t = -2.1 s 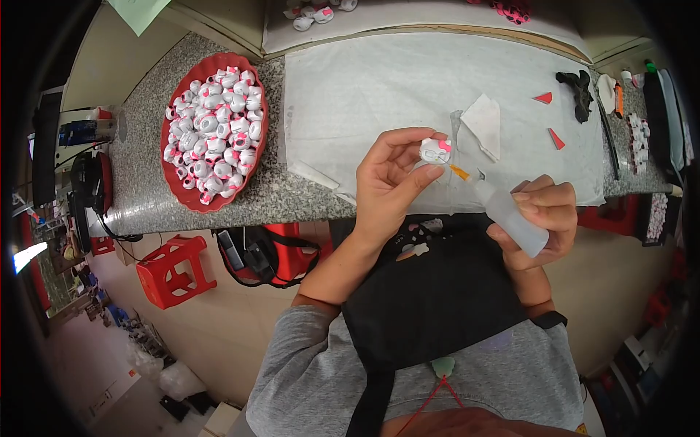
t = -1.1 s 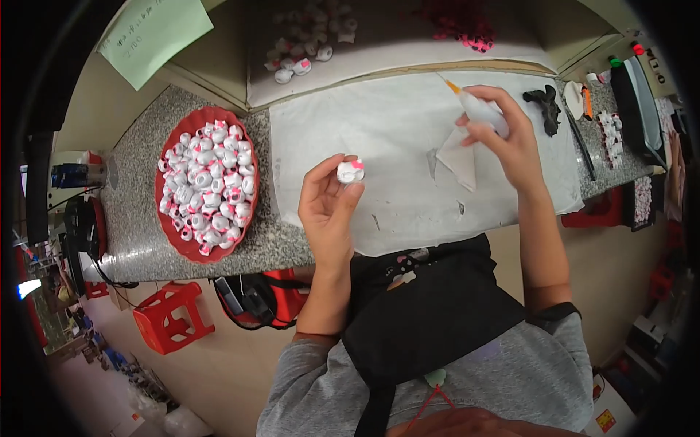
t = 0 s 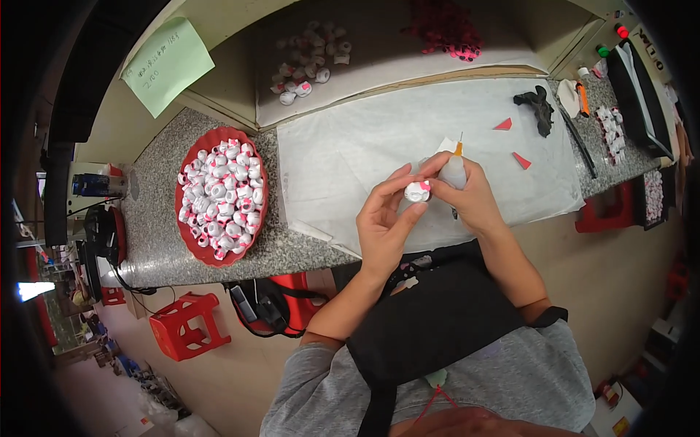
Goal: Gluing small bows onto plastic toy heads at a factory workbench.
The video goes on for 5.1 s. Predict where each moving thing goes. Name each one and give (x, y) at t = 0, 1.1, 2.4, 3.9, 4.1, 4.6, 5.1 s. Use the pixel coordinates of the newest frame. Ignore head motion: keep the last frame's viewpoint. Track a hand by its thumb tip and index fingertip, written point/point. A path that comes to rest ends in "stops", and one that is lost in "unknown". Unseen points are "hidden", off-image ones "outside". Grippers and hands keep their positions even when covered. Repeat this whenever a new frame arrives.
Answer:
translucent glue bottle with orange nozzle: (454, 173) (472, 190) (461, 203) (443, 200) (477, 171) (462, 185) (452, 195)
white and pink toy head: (418, 191) (424, 199) (425, 206) (404, 185) (392, 181) (431, 198) (275, 195)
small white wiping cloth: (446, 146) (446, 146) (446, 146) (411, 206) (444, 179) stops
left hand: (423, 207)/(412, 177) (423, 211)/(418, 185) (418, 218)/(418, 196) (403, 194)/(400, 178) (398, 191)/(393, 174) (418, 216)/(422, 197) (277, 208)/(268, 194)
right hand: (427, 183)/(426, 176) (440, 202)/(445, 195) (432, 217)/(425, 194) (426, 186)/(422, 181) (458, 168)/(455, 159) (438, 201)/(443, 185) (429, 208)/(419, 188)

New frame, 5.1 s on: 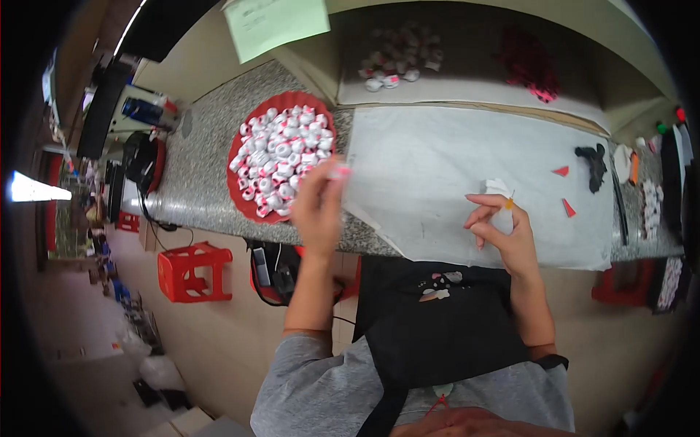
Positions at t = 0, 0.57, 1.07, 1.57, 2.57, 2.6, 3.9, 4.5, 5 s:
translucent glue bottle with orange nozzle: (502, 220) (545, 208) (539, 198) (538, 196) (538, 157) (540, 157) (561, 190) (535, 174) (527, 193)
white and pink toy head: hidden hidden hidden hidden (189, 118) (189, 118) (189, 118) (189, 118) (147, 113)
red scalloped bowl: (281, 156) (281, 156) (281, 156) (283, 167) hidden hidden hidden (247, 162) (244, 159)
heap of white and pink toy heads: (282, 156) (282, 156) (282, 156) (290, 165) hidden hidden outside stops
left hand: (338, 184)/(333, 168) (208, 180)/(216, 176) (225, 199)/(220, 197) (257, 224)/(263, 203) unknown
right hand: (478, 226)/(474, 205) (523, 207)/(521, 185) (518, 198)/(516, 178) (514, 195)/(514, 176) (517, 161)/(514, 146) (520, 162)/(518, 147) (541, 187)/(541, 171) (512, 175)/(513, 160) (508, 193)/(509, 180)

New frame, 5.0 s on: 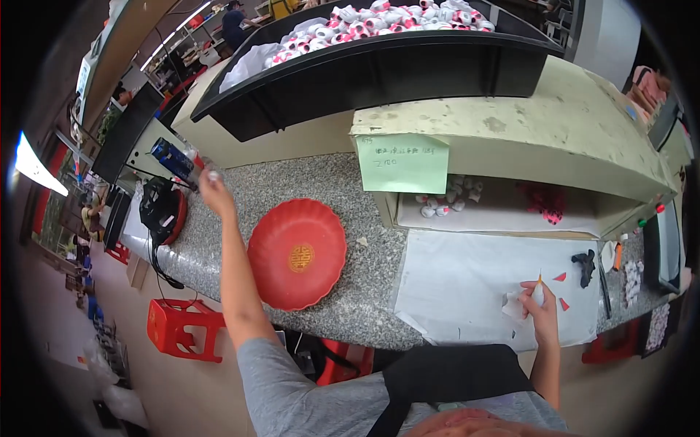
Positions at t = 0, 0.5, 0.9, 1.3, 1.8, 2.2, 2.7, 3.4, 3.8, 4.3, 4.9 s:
translucent glue bottle with orange nozzle: (537, 296) (543, 310) (540, 323) (552, 308) (555, 311) (534, 328) (534, 327) (534, 328) (533, 329) (532, 330) (535, 194)
white and pink toy head: hidden hidden hidden (499, 255) (498, 297) (498, 297) (499, 298) (499, 299) (500, 300) (500, 300) (488, 292)
left hand: (220, 174)/(213, 168) (453, 48)/(458, 18) (481, 176)/(483, 166) (501, 263)/(502, 247) (496, 303)/(497, 291) (496, 307)/(495, 285) (498, 308)/(496, 286) (498, 309)/(497, 287) (499, 309)/(500, 288) (498, 310)/(503, 292) (488, 302)/(487, 281)
right hand: (524, 297)/(524, 287) (530, 311)/(529, 300) (529, 326)/(536, 306) (549, 315)/(552, 298) (550, 316)/(562, 302) (520, 336)/(542, 323) stops

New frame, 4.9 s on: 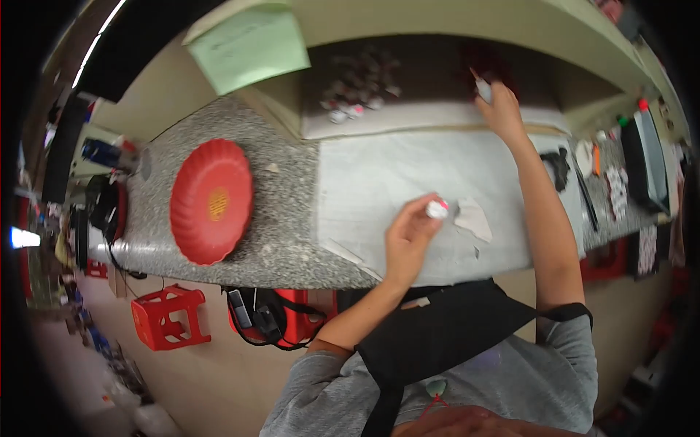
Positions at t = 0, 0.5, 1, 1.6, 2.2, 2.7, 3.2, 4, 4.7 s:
translucent glue bottle with orange nozzle: (483, 91) (490, 95) (505, 222) (494, 232) (492, 242) (489, 237) (474, 225) (531, 77) hidden
white and pink toy head: (437, 209) (440, 211) (442, 214) (458, 226) (465, 241) (460, 233) (397, 205) (382, 204) (382, 204)
pile of pink and black bows: (481, 63) (481, 63) (481, 63) (481, 63) (481, 63) (481, 63) (481, 63) (481, 63) (505, 87)
small pink and black bow: hidden hidden (464, 222) (454, 234) (462, 248) (458, 240) hidden hidden hidden
right hand: (482, 100)/(487, 85) (478, 103)/(479, 90) (475, 225)/(480, 220) (466, 236)/(474, 226) (461, 254)/(463, 232) (461, 246)/(461, 225) (449, 229)/(446, 208) (528, 83)/(526, 72) (481, 39)/(487, 28)

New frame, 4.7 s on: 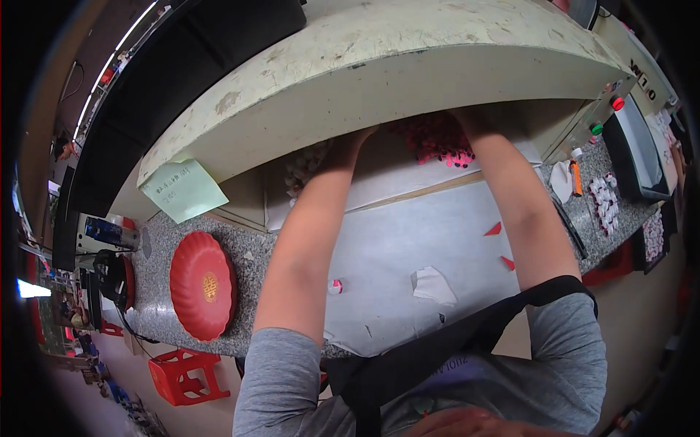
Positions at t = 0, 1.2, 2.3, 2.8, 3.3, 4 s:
translucent glue bottle with orange nozzle: hidden hidden (471, 284) (481, 290) (446, 321) (448, 321)
white and pink toy head: hidden hidden (387, 257) (396, 283) stops
pile of pink and black bows: (440, 142) (452, 149) (427, 169) stops
left hand: (376, 97)/(368, 85) (447, 162)/(432, 124) (379, 242)/(388, 240) (399, 295)/(392, 267) (399, 296)/(387, 270) (401, 300)/(392, 272)
right hand: (420, 82)/(426, 65) (424, 111)/(419, 91) (465, 296)/(462, 260) (473, 297)/(494, 275) (427, 336)/(458, 313) (429, 331)/(459, 314)

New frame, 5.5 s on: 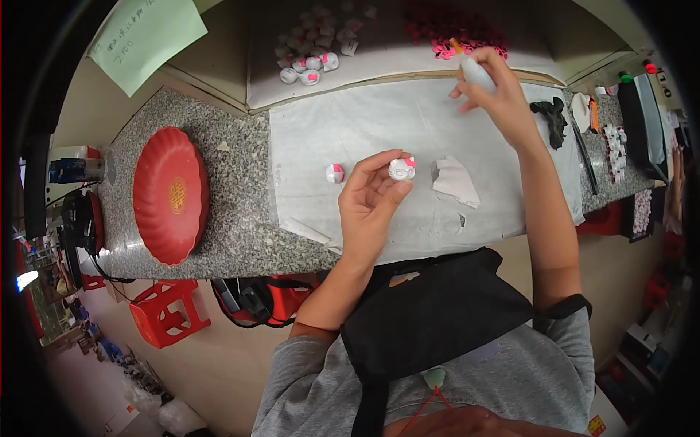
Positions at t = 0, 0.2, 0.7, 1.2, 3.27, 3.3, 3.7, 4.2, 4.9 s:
translucent glue bottle with orange nozzle: (476, 73) (431, 37) (432, 75) (502, 168) (477, 191) (478, 191) (477, 191) (474, 195) (476, 184)
white and pink toy head: (402, 168) (403, 167) (386, 162) (405, 163) (440, 190) (440, 190) (441, 191) (437, 194) (374, 173)
small pink and black bow: hidden hidden hidden (453, 157) (437, 199) (437, 199) (438, 200) (435, 202) hidden
left hand: (409, 185)/(396, 153) (411, 184)/(398, 153) (395, 177)/(378, 146) (409, 179)/(398, 149) (433, 203)/(436, 177) (432, 203)/(436, 178) (432, 206)/(435, 182) (430, 206)/(432, 182) (360, 155)/(362, 136)
right hand: (461, 83)/(463, 66) (434, 42)/(435, 31) (441, 79)/(432, 65) (464, 165)/(467, 161) (446, 200)/(440, 173) (446, 200)/(440, 173) (447, 201)/(439, 175) (442, 203)/(437, 180) (450, 191)/(455, 147)

